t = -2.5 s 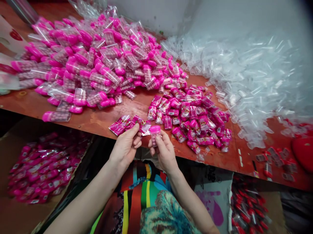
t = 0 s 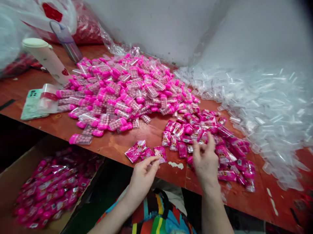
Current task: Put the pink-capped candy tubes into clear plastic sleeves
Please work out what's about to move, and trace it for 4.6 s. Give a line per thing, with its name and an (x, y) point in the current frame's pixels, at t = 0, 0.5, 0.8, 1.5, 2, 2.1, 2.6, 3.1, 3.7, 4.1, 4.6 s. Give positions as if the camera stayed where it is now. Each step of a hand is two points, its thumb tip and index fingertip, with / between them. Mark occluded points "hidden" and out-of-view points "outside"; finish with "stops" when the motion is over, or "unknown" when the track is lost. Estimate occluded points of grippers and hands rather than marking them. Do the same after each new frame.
pink-capped candy tube: (145, 118) (147, 124) (163, 151) (186, 178) (180, 160) (182, 159) (182, 168) (184, 166) (173, 176) (172, 171) (173, 171)
pink printed plastic sleeve: hidden hidden hidden (163, 154) (166, 155) (167, 156) (167, 161) (168, 162) (167, 160) (167, 159) (168, 157)
left hand: (161, 162)/(162, 160) (152, 162)/(155, 161) (158, 165)/(161, 163) (162, 170)/(166, 163) (170, 172)/(173, 166) (169, 171)/(172, 164) (174, 170)/(170, 173) (175, 169)/(170, 181) (168, 160)/(162, 171) (167, 160)/(161, 171) (173, 165)/(167, 171)
right hand: (192, 143)/(205, 132) (149, 126)/(148, 126) (171, 153)/(165, 150) (182, 184)/(182, 178) (174, 161)/(177, 160) (175, 161)/(178, 158) (173, 171)/(176, 164) (175, 169)/(178, 167) (179, 175)/(173, 168) (179, 174)/(177, 166) (171, 178)/(174, 167)

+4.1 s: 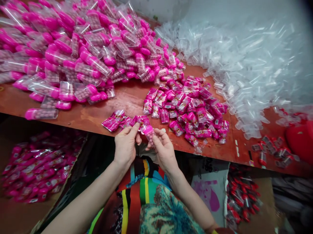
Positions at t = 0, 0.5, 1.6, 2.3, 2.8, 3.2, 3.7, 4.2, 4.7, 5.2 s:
pink-capped candy tube: hidden hidden hidden hidden hidden hidden hidden hidden (107, 93) (127, 99)
pink printed plastic sleeve: hidden hidden hidden hidden (141, 123) (141, 122) (133, 121) (126, 112) (93, 106) (98, 105)
left hand: (142, 124)/(137, 135) (149, 128)/(144, 134) (146, 127)/(145, 137) (153, 140)/(149, 151) (141, 132)/(144, 138) (138, 126)/(139, 128) (138, 120)/(132, 131) (134, 114)/(128, 126) (98, 109)/(99, 118) (103, 106)/(100, 116)
right hand: (155, 135)/(155, 130) (148, 141)/(152, 131) (151, 138)/(151, 131) (149, 141)/(149, 132) (156, 120)/(154, 117) (148, 122)/(147, 125) (148, 123)/(146, 118) (134, 115)/(136, 111) (108, 92)/(108, 92) (124, 99)/(125, 95)

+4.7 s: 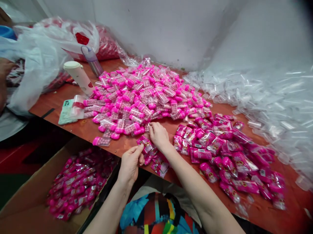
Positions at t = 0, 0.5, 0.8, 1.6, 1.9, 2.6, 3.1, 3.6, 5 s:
pink-capped candy tube: (148, 128) (165, 136) (172, 154) (181, 163) (179, 163) (179, 164) (180, 163) (177, 167) (207, 154)
pink printed plastic sleeve: (144, 144) (149, 144) (158, 147) (175, 154) (173, 153) (176, 155) (177, 157) (177, 161) (208, 154)
left hand: (145, 144)/(144, 152) (150, 144)/(145, 150) (160, 145)/(155, 150) (180, 159)/(177, 168) (179, 158)/(176, 167) (177, 157)/(175, 164) (179, 161)/(178, 170) (176, 157)/(170, 155) (171, 161)/(175, 165)
right hand: (150, 128)/(149, 127) (163, 137)/(163, 132) (172, 157)/(170, 151) (179, 168)/(180, 153) (179, 169)/(179, 153) (176, 171)/(179, 155) (180, 169)/(180, 155) (179, 174)/(177, 160) (215, 156)/(206, 156)

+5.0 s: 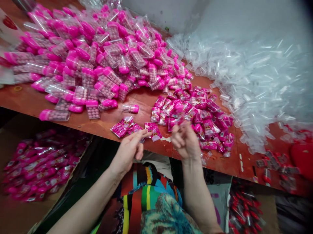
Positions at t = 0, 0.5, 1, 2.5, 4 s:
pink-capped candy tube: (130, 109) (130, 109) (130, 109) (140, 104) (151, 129)
pink printed plastic sleeve: (153, 130) (152, 129) (142, 126) (127, 110) (141, 117)
left hand: (144, 132)/(149, 135) (149, 136)/(150, 137) (149, 130)/(145, 135) (133, 113)/(131, 112) (149, 121)/(142, 140)
right hand: (187, 122)/(179, 123) (159, 132)/(159, 135) (151, 129)/(152, 125) (151, 105)/(147, 102) (150, 133)/(151, 124)

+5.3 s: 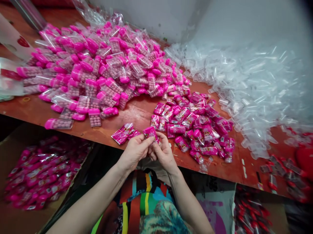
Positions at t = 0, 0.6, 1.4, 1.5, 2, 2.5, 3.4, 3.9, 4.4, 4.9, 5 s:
pink-capped candy tube: (95, 118) (95, 118) (95, 118) (95, 118) (95, 118) (95, 118) (95, 118) (96, 121) (120, 137) (152, 145) (154, 145)
pink printed plastic sleeve: hidden (153, 136) (157, 138) (154, 138) (141, 136) (142, 137) (130, 130) (83, 127) (104, 137) (137, 132) (141, 132)
left hand: (159, 137)/(154, 143) (133, 132)/(135, 132) (154, 143)/(153, 142) (156, 141)/(154, 147) (143, 138)/(137, 149) (146, 138)/(143, 149) (136, 131)/(133, 142) (90, 125)/(92, 131) (108, 139)/(111, 146) (138, 132)/(135, 140) (141, 133)/(139, 142)
right hand: (154, 144)/(155, 135) (189, 125)/(182, 118) (159, 140)/(160, 142) (158, 142)/(160, 141) (156, 139)/(156, 134) (159, 138)/(159, 131) (140, 132)/(138, 125) (96, 123)/(95, 118) (112, 136)/(107, 136) (152, 141)/(150, 140) (153, 141)/(150, 138)

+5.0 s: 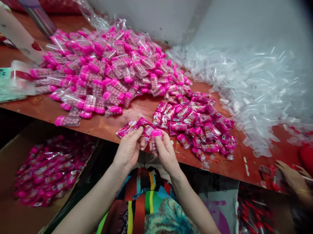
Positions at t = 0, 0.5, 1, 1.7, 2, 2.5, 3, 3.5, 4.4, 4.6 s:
pink printed plastic sleeve: (144, 127) (148, 129) (149, 131) (144, 135) (146, 136) (146, 134) (148, 135) (152, 133) stops
left hand: (145, 128)/(142, 137) (153, 131)/(151, 136) (156, 135)/(153, 141) (145, 127)/(138, 139) (146, 129)/(143, 139) (147, 128)/(142, 138) (149, 128)/(147, 139) (157, 136)/(148, 149) (157, 136)/(154, 149) (157, 136)/(153, 148)
right hand: (156, 136)/(153, 133) (153, 141)/(156, 127) (156, 138)/(152, 132) (164, 137)/(163, 127) (159, 145)/(160, 131) (157, 150)/(158, 136) (154, 151)/(155, 138) (151, 152)/(159, 133) (153, 149)/(158, 131) (156, 146)/(157, 133)

